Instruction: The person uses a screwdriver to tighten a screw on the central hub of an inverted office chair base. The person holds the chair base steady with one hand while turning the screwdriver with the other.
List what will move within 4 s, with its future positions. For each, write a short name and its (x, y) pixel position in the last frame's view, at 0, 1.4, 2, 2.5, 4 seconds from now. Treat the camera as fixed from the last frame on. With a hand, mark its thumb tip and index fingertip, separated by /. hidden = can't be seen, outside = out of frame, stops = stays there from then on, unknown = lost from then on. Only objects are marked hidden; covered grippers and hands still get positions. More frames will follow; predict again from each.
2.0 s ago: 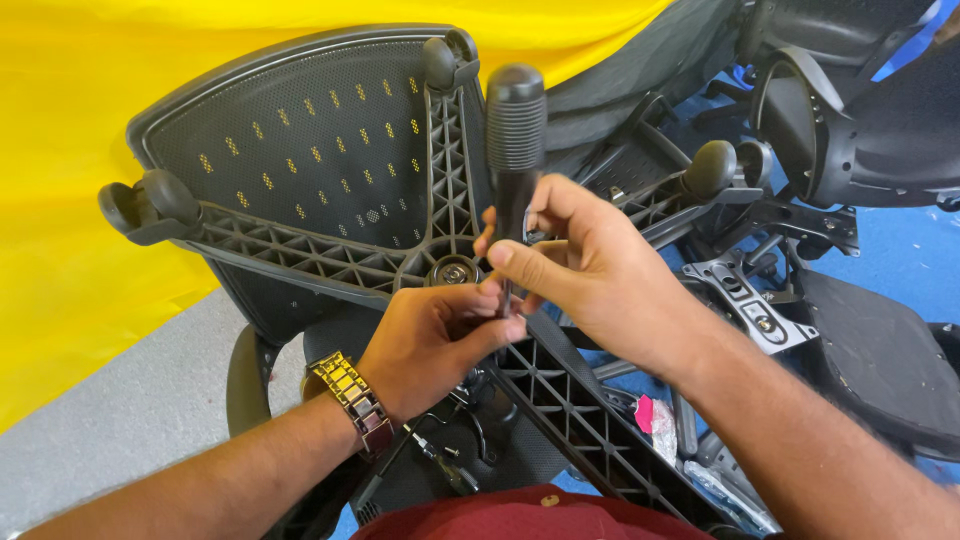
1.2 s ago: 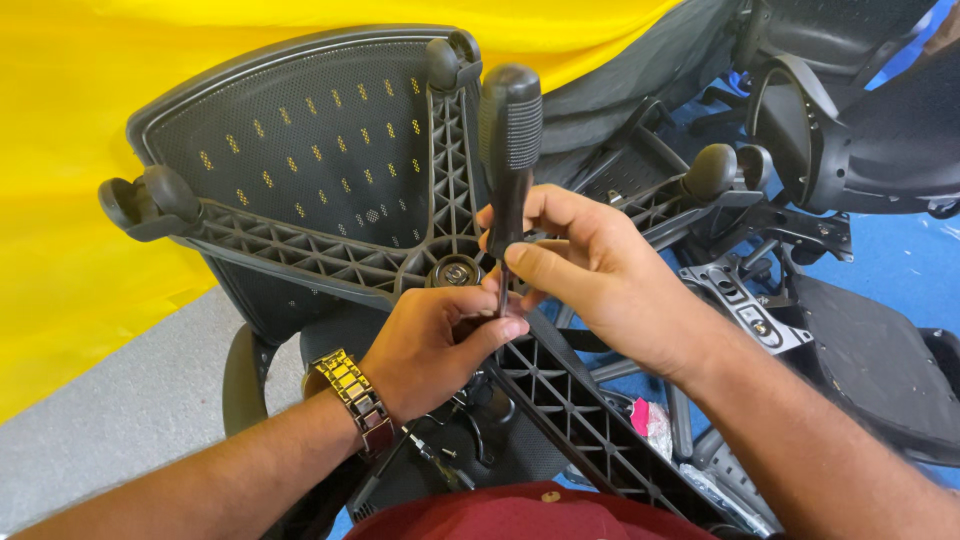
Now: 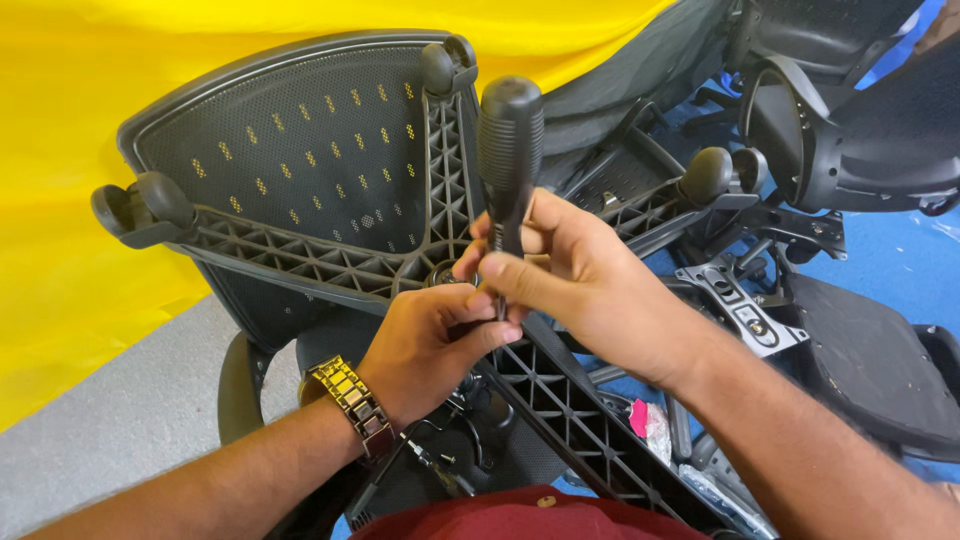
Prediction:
right hand: (492, 265)/(477, 242) (511, 238)/(483, 221) (507, 240)/(479, 238) (509, 236)/(479, 233) (503, 243)/(489, 243)

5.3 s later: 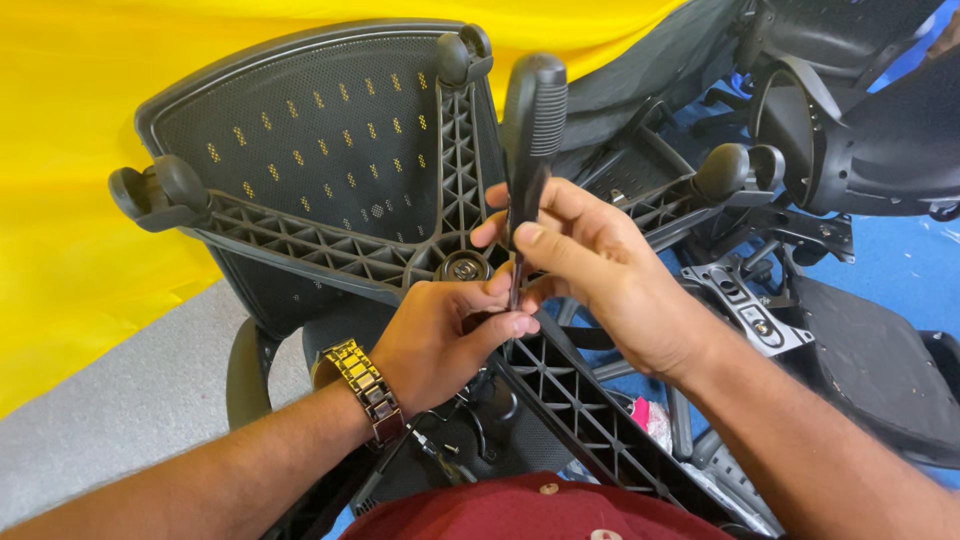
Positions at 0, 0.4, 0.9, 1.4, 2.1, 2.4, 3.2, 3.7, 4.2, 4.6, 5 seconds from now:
left hand: (525, 325)/(525, 327) (525, 326)/(524, 319) (525, 322)/(533, 302) (523, 323)/(526, 310) (520, 315)/(529, 313) (527, 323)/(527, 313) (521, 314)/(525, 316) (525, 317)/(533, 312) (531, 321)/(532, 313) (531, 321)/(523, 320) (532, 322)/(524, 313)
right hand: (530, 231)/(495, 208) (517, 244)/(495, 227) (525, 241)/(505, 219) (521, 230)/(509, 210) (547, 209)/(497, 194) (528, 213)/(522, 217) (548, 207)/(504, 199) (543, 213)/(506, 209) (546, 209)/(503, 210) (531, 213)/(506, 207) (523, 219)/(503, 222)

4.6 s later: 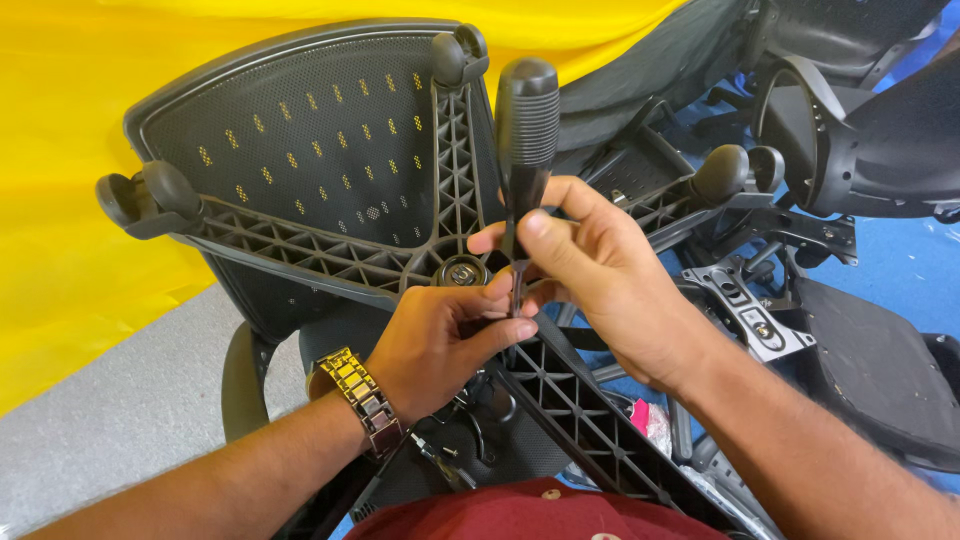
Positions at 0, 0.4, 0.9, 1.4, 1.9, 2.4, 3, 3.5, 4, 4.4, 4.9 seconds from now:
black-handled screwdriver: (523, 175) (506, 175) (507, 175) (512, 174) (505, 174) (528, 177) (517, 174) (504, 177) (497, 176) (510, 176) (495, 179)
left hand: (529, 328)/(521, 327) (530, 329)/(522, 320) (530, 327)/(503, 340) (524, 329)/(520, 325) (528, 325)/(522, 322) (528, 327)/(525, 322) (525, 329)/(522, 325) (524, 329)/(525, 317) (527, 328)/(527, 314) (520, 330)/(531, 313) (514, 333)/(525, 340)
right hand: (529, 221)/(504, 215) (521, 227)/(501, 229) (524, 228)/(494, 224) (531, 218)/(493, 230) (523, 229)/(502, 225) (538, 230)/(511, 228) (543, 225)/(501, 219) (551, 217)/(515, 202) (528, 237)/(499, 218) (546, 226)/(522, 219) (521, 231)/(504, 225)

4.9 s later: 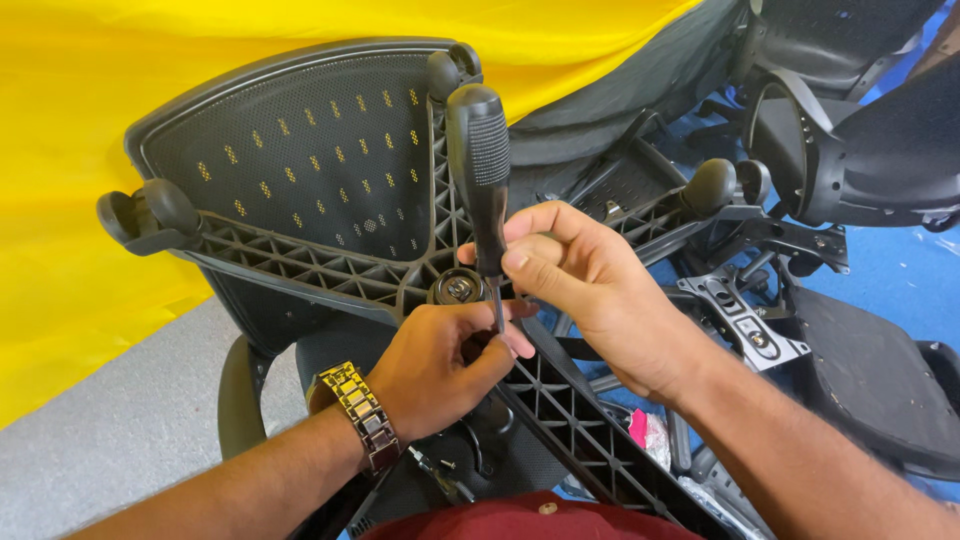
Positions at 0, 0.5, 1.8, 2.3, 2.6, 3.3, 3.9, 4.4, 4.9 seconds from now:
black-handled screwdriver: (486, 197) (519, 195) (532, 194) (531, 193) (530, 193) (521, 193) (514, 197) stops
right hand: (512, 248)/(496, 241) (530, 246)/(498, 240) (540, 242)/(498, 236) (538, 239)/(501, 238) (542, 243)/(510, 230) (531, 237)/(494, 239) (527, 244)/(501, 245) (508, 256)/(496, 249) (510, 261)/(500, 245)

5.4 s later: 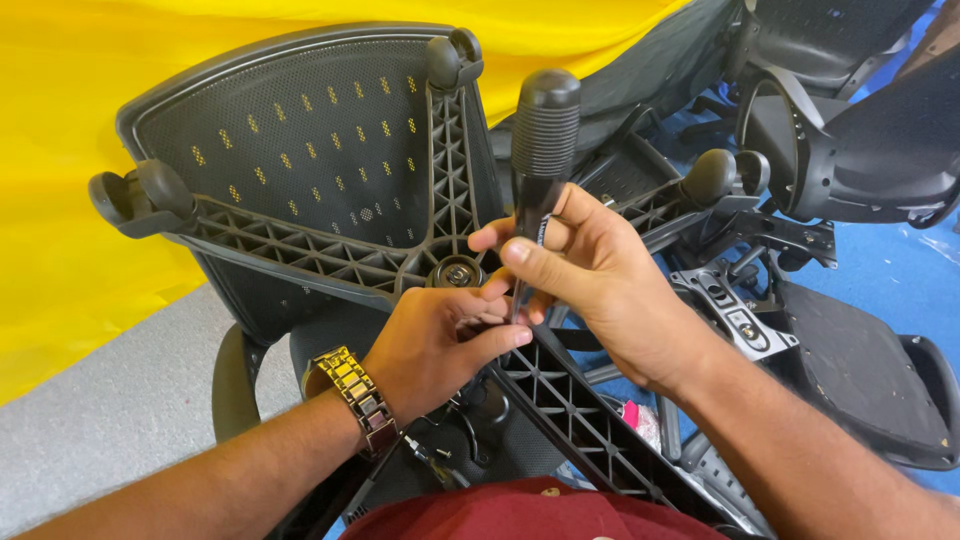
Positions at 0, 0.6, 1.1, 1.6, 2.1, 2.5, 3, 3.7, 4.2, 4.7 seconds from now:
black-handled screwdriver: (535, 185) (517, 178) (530, 174) (519, 175) (516, 174) (521, 180) (534, 181) (514, 179) (524, 182) (519, 187)
left hand: (520, 337)/(501, 346) (517, 328)/(520, 336) (514, 331)/(519, 324) (518, 331)/(523, 326) (519, 327)/(519, 323) (525, 331)/(531, 323) (529, 333)/(525, 331) stops
right hand: (513, 242)/(502, 222) (536, 231)/(493, 214) (543, 225)/(502, 208) (543, 215)/(498, 210) (534, 230)/(507, 221) (509, 245)/(509, 234) (516, 243)/(506, 231) (541, 217)/(487, 220) (536, 227)/(487, 209) (512, 242)/(493, 231)

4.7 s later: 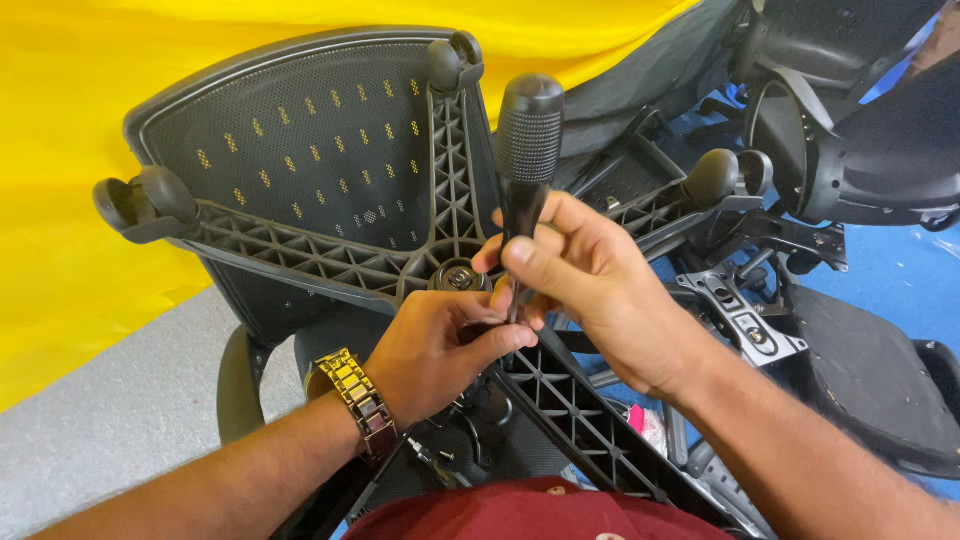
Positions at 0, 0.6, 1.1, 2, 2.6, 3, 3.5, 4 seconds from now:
right hand: (516, 244)/(498, 234) (535, 231)/(489, 224) (538, 222)/(488, 215) (549, 221)/(490, 221) (545, 221)/(501, 234) (550, 217)/(493, 226) (535, 223)/(490, 234) (534, 231)/(495, 237)

